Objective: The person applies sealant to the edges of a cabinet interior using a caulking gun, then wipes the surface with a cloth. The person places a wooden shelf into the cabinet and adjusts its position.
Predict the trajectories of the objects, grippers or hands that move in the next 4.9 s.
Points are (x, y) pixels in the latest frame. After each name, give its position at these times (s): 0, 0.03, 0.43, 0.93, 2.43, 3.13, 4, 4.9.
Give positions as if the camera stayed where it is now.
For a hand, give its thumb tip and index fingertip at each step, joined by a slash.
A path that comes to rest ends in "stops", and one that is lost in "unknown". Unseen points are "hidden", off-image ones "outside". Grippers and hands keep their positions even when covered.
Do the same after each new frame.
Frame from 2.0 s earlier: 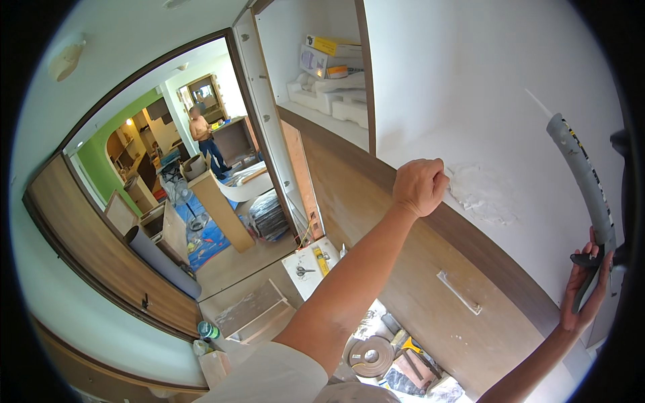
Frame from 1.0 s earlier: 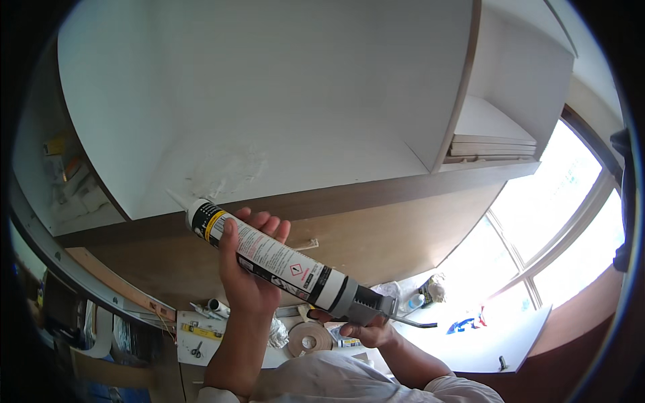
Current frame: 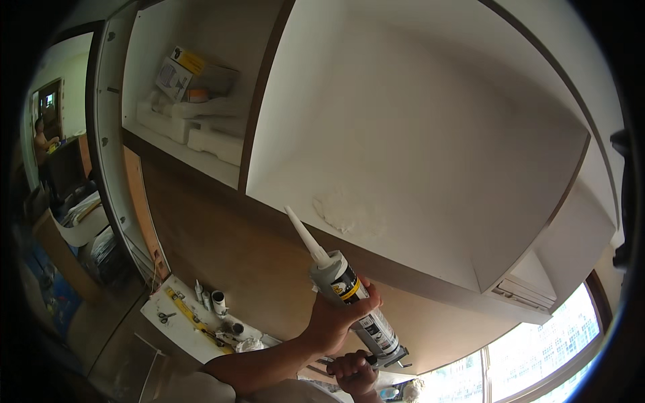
grey caulking gun with sealant cartridge: (360, 310) (360, 311) (363, 313) (360, 308) (262, 295) (257, 290) (215, 351) (206, 372)
left hand: (376, 302)/(364, 283) (376, 303)/(364, 284) (377, 305)/(366, 287) (378, 309)/(366, 287) (277, 295)/(266, 280) (269, 292)/(265, 277) (216, 360)/(209, 342) (206, 380)/(201, 367)
right hand: (364, 362)/(356, 367) (364, 362)/(357, 368) (365, 360)/(361, 368) (365, 357)/(359, 367) (329, 323)/(335, 289) (340, 304)/(339, 283) (487, 252)/(477, 254) (480, 261)/(481, 261)

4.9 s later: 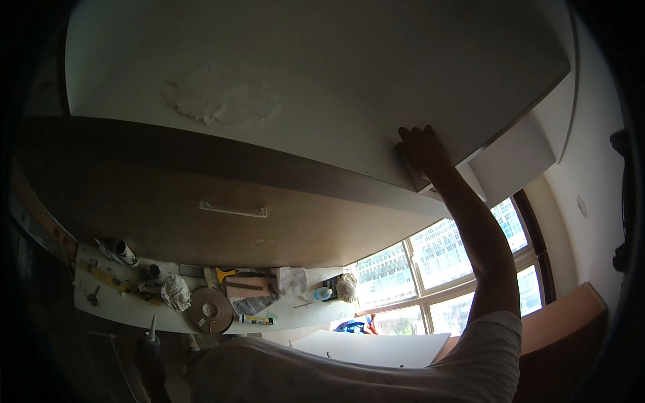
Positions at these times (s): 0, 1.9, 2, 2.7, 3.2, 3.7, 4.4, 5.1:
grey caulking gun with sealant cartridge: (149, 345) (162, 368) (163, 376) (154, 377) (157, 379) (158, 379) (146, 345) (104, 317)
left hand: (154, 355)/(143, 342) (175, 375)/(157, 364) (175, 380)/(158, 370) (169, 380)/(157, 370) (166, 381)/(157, 373) (167, 377)/(157, 369) (160, 349)/(141, 336) (52, 329)/(53, 298)
right hand: (407, 151)/(408, 150) (408, 167)/(411, 164) (417, 145)/(417, 140) (406, 134)/(395, 137) (408, 161)/(408, 160) (320, 103)/(308, 95) (236, 107)/(233, 91) (224, 334)/(185, 320)

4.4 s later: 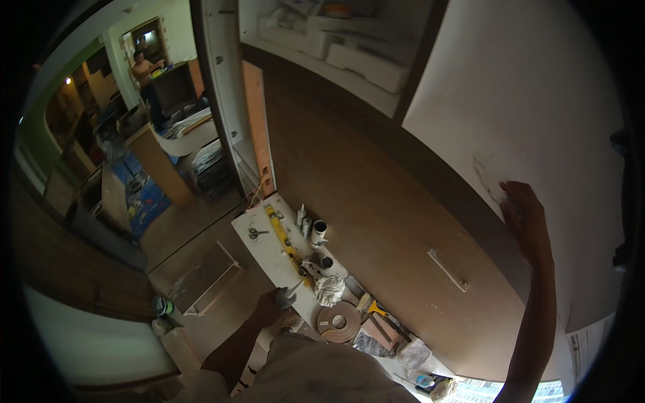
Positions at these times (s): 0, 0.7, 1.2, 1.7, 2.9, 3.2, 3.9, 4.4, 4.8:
grey caulking gun with sealant cartridge: (282, 299) (330, 267) (337, 288) (370, 295) (390, 307) (390, 309) (385, 305) (354, 267) (338, 268)
left hand: (290, 311)/(285, 292) (275, 233)/(305, 221) (321, 260)/(318, 238) (371, 300)/(359, 265) (409, 324)/(396, 288) (411, 327)/(397, 293) (408, 325)/(397, 291) (376, 275)/(362, 256) (349, 273)/(348, 255)
right hand: (509, 203)/(511, 189) (397, 344)/(369, 316) (378, 362)/(358, 340) (415, 346)/(378, 344) (393, 360)/(387, 363) (394, 361)/(389, 365) (404, 356)/(393, 364) (438, 321)/(449, 298) (431, 327)/(438, 297)

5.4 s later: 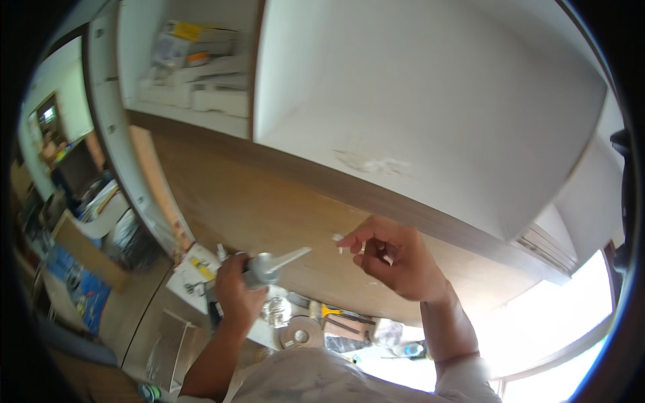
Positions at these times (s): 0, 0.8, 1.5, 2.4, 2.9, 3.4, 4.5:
grey caulking gun with sealant cartridge: (252, 274) (220, 330) (225, 333) (229, 331) (222, 335) (222, 340) (234, 319)
left hand: (258, 278)/(248, 260) (225, 332)/(222, 326) (225, 340)/(219, 323) (228, 340)/(219, 321) (224, 335)/(221, 328) (229, 344)/(224, 332) (242, 331)/(233, 313)
right hand: (365, 257)/(349, 246) (508, 209)/(503, 212) (508, 213)/(506, 213) (511, 230)/(514, 226) (507, 190)/(497, 191) (495, 190)/(499, 186) (426, 175)/(414, 167)

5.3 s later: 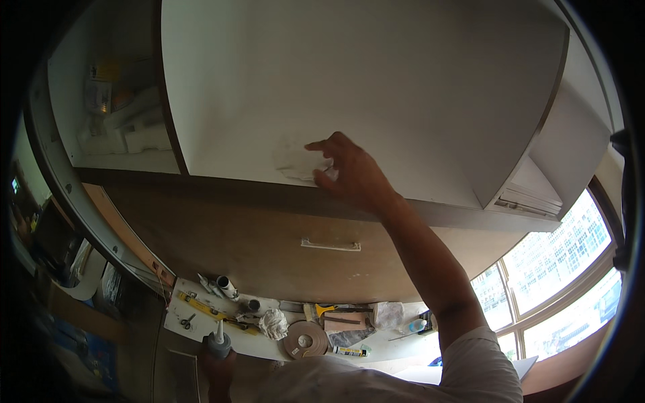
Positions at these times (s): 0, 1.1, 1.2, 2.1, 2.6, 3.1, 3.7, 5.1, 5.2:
grey caulking gun with sealant cartridge: (217, 346) (315, 297) (313, 297) (319, 303) (320, 302) (308, 287) (312, 306) (263, 335) (262, 336)
left hand: (231, 350)/(215, 340) (294, 297)/(290, 262) (295, 300)/(291, 266) (315, 318)/(304, 287) (321, 314)/(308, 286) (335, 287)/(319, 274) (325, 307)/(313, 292) (272, 339)/(260, 325) (271, 340)/(258, 327)
right hand: (317, 174)/(326, 163) (360, 351)/(339, 341) (356, 355)/(340, 345) (358, 348)/(358, 354) (357, 343)/(358, 353) (355, 325)/(358, 316) (363, 312)/(359, 284) (485, 173)/(476, 178) (484, 173)/(476, 178)

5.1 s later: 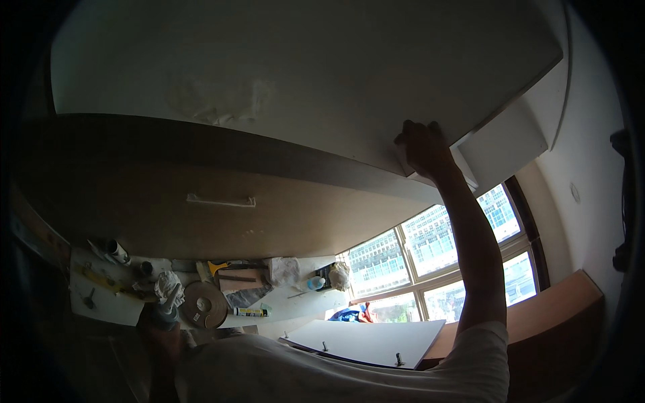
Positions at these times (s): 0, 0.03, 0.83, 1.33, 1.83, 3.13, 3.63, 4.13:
grey caulking gun with sealant cartridge: (161, 316) (160, 317) (157, 323) (158, 323) (153, 329) (146, 357) (144, 341) (141, 342)
left hand: (171, 319)/(155, 305) (170, 320)/(154, 307) (167, 330)/(147, 313) (170, 331)/(150, 311) (162, 335)/(142, 319) (147, 352)/(135, 347) (154, 342)/(134, 327) (150, 346)/(122, 331)
right hand: (413, 142)/(401, 144) (412, 141)/(400, 144) (410, 155)/(410, 154) (411, 167)/(416, 172) (402, 143)/(403, 143) (370, 90)/(368, 88) (377, 105)/(380, 104) (390, 129)/(390, 124)

